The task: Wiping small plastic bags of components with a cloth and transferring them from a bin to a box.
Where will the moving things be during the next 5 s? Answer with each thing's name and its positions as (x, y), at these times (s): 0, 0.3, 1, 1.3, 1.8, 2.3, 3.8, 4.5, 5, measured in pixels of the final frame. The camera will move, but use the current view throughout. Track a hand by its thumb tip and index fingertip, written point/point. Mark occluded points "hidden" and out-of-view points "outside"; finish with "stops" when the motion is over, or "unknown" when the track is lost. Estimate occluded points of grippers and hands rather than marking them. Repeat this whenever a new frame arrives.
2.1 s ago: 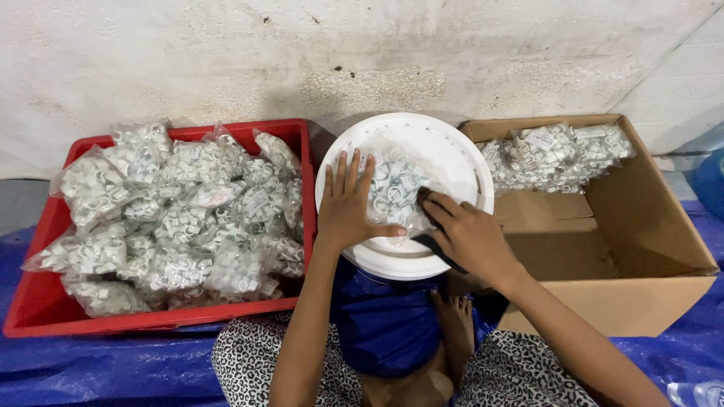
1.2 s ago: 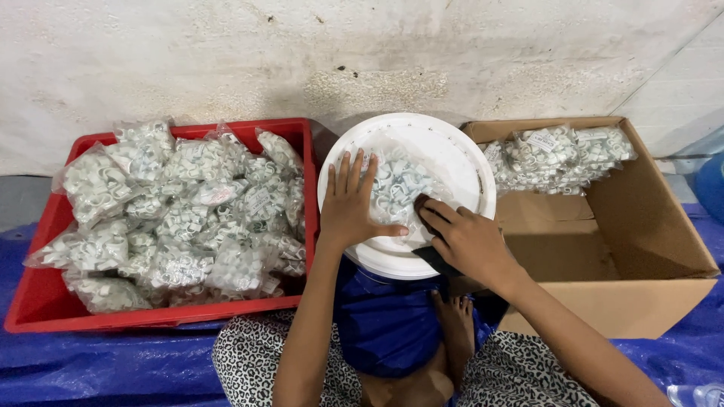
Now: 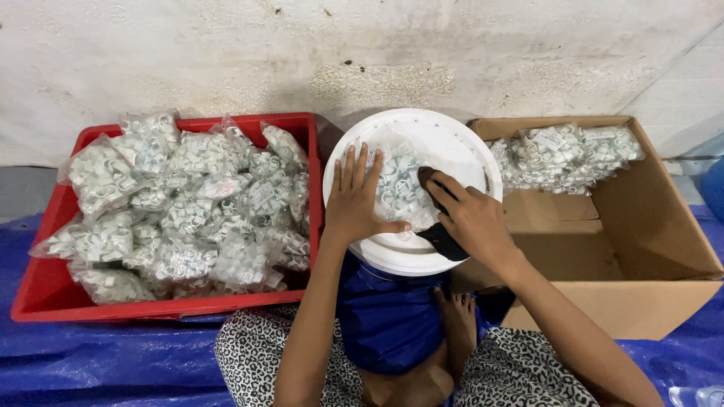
dark wiping cloth: (439, 217) (420, 231) (415, 222) (441, 209) (442, 210) (433, 213) (427, 215) (438, 213) (429, 216)
right hand: (445, 213)/(428, 187) (426, 238)/(408, 217) (424, 239)/(407, 218) (444, 215)/(437, 184) (444, 213)/(436, 185) (438, 218)/(426, 194) (437, 227)/(420, 207) (439, 217)/(427, 191) (436, 223)/(422, 198)

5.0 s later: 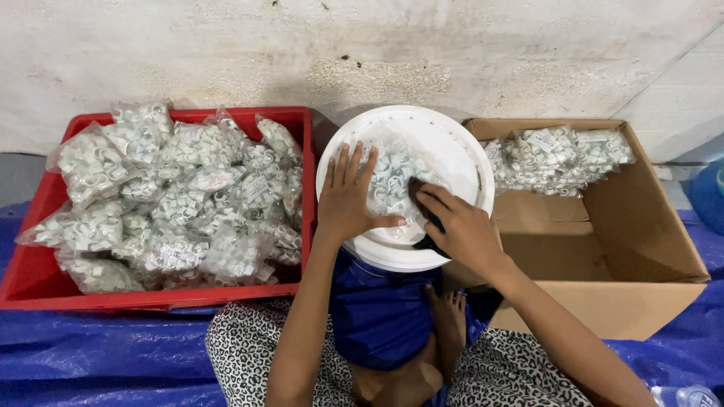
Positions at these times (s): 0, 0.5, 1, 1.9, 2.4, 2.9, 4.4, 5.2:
dark wiping cloth: (425, 214) (423, 218) (419, 220) (434, 218) (424, 221) (427, 218) (418, 218) (444, 218)
left hand: (406, 227)/(374, 151) (404, 226)/(374, 152) (407, 231)/(374, 151) (407, 228)/(374, 153) (405, 230)/(373, 153) (405, 229)/(373, 153) (402, 226)/(372, 152) (396, 216)/(380, 165)
right hand: (432, 221)/(418, 196) (428, 225)/(412, 201) (427, 230)/(411, 211) (434, 220)/(422, 196) (431, 230)/(414, 210) (432, 229)/(419, 202) (429, 233)/(410, 216) (447, 219)/(433, 193)

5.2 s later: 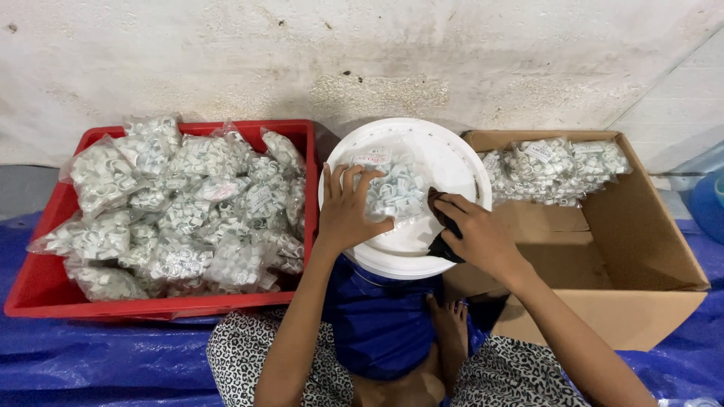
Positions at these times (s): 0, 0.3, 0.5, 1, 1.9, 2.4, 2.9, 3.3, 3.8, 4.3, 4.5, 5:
clear plastic bag of white clips: (387, 188) (391, 181) (392, 180) (396, 181) stops
dark wiping cloth: (443, 227) (424, 239) (419, 244) (419, 242) (422, 234) (413, 233) (438, 225) (415, 235) (426, 228) stops
left hand: (397, 225)/(381, 175) (411, 222)/(391, 176) (406, 214)/(396, 179) (396, 178)/(400, 175) (414, 231)/(405, 173) (404, 235)/(404, 174) (407, 230)/(405, 171) (400, 229)/(397, 165) stops
right hand: (447, 228)/(433, 203) (431, 249)/(412, 231) (431, 255)/(409, 236) (428, 248)/(409, 227) (427, 233)/(421, 205) (419, 242)/(410, 216) (442, 220)/(442, 194) (421, 240)/(408, 220) (433, 230)/(422, 206) (436, 228)/(434, 204) (436, 222)/(438, 197) (436, 227)/(432, 202)

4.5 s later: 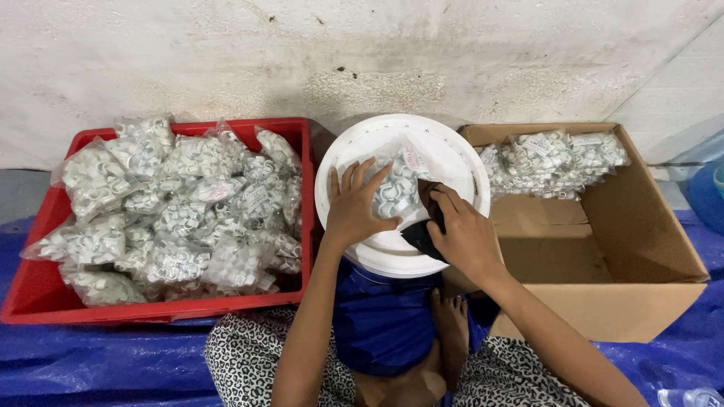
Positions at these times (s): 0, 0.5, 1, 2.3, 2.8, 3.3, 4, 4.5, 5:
dark wiping cloth: (429, 223) (425, 225) (416, 231) (404, 223) (418, 218) (407, 228) (421, 223) (410, 234) (417, 228)
right hand: (432, 219)/(433, 194) (432, 225)/(427, 199) (427, 232)/(414, 213) (411, 227)/(395, 209) (423, 217)/(422, 188) (408, 226)/(407, 199) (422, 224)/(417, 194) (414, 237)/(403, 214) (420, 225)/(421, 199)

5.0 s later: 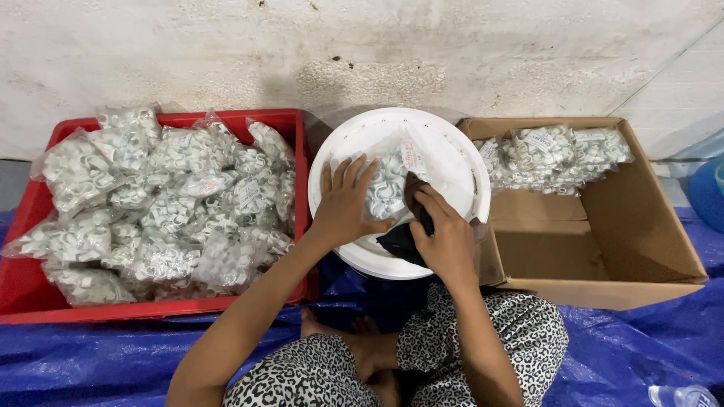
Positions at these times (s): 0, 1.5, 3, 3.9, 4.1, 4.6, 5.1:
dark wiping cloth: (413, 225) (423, 215) (397, 223) (408, 215) (400, 218) (407, 219) (401, 224)
left hand: (394, 225)/(376, 162) (392, 226)/(374, 164) (386, 226)/(370, 160) (385, 220)/(345, 162) (385, 219)/(349, 159) (384, 219)/(361, 155) (387, 222)/(361, 156)
right hand: (416, 222)/(417, 196) (429, 208)/(437, 184) (402, 232)/(391, 212) (411, 219)/(414, 189) (403, 225)/(397, 197) (411, 220)/(417, 192) (403, 229)/(403, 198)

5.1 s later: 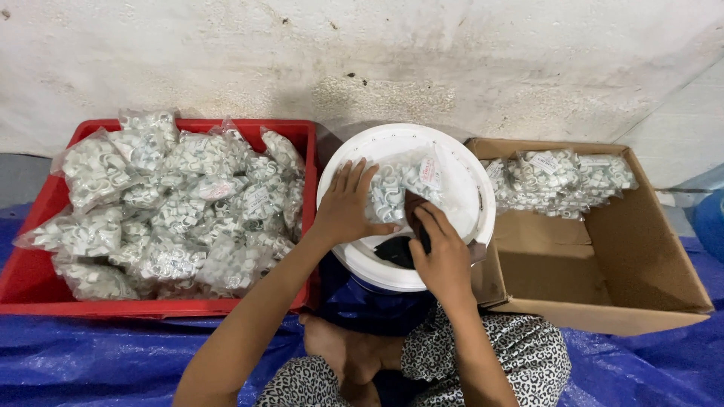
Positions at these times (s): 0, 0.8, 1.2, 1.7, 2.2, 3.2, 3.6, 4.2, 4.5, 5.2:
dark wiping cloth: (412, 235) (395, 239) (421, 233) (423, 231) (425, 226) (420, 229) (423, 228) (420, 230) (411, 233) (421, 229)
left hand: (398, 232)/(376, 166) (383, 235)/(377, 165) (393, 237)/(378, 166) (396, 237)/(378, 166) (394, 235)/(378, 166) (397, 234)/(377, 166) stops
right hand: (413, 240)/(416, 210) (401, 252)/(387, 226) (423, 238)/(431, 207) (429, 235)/(432, 207) (431, 226)/(437, 201) (423, 233)/(425, 205) (428, 229)/(436, 202) (424, 236)/(425, 208) (417, 239)/(412, 214) (426, 232)/(433, 204)

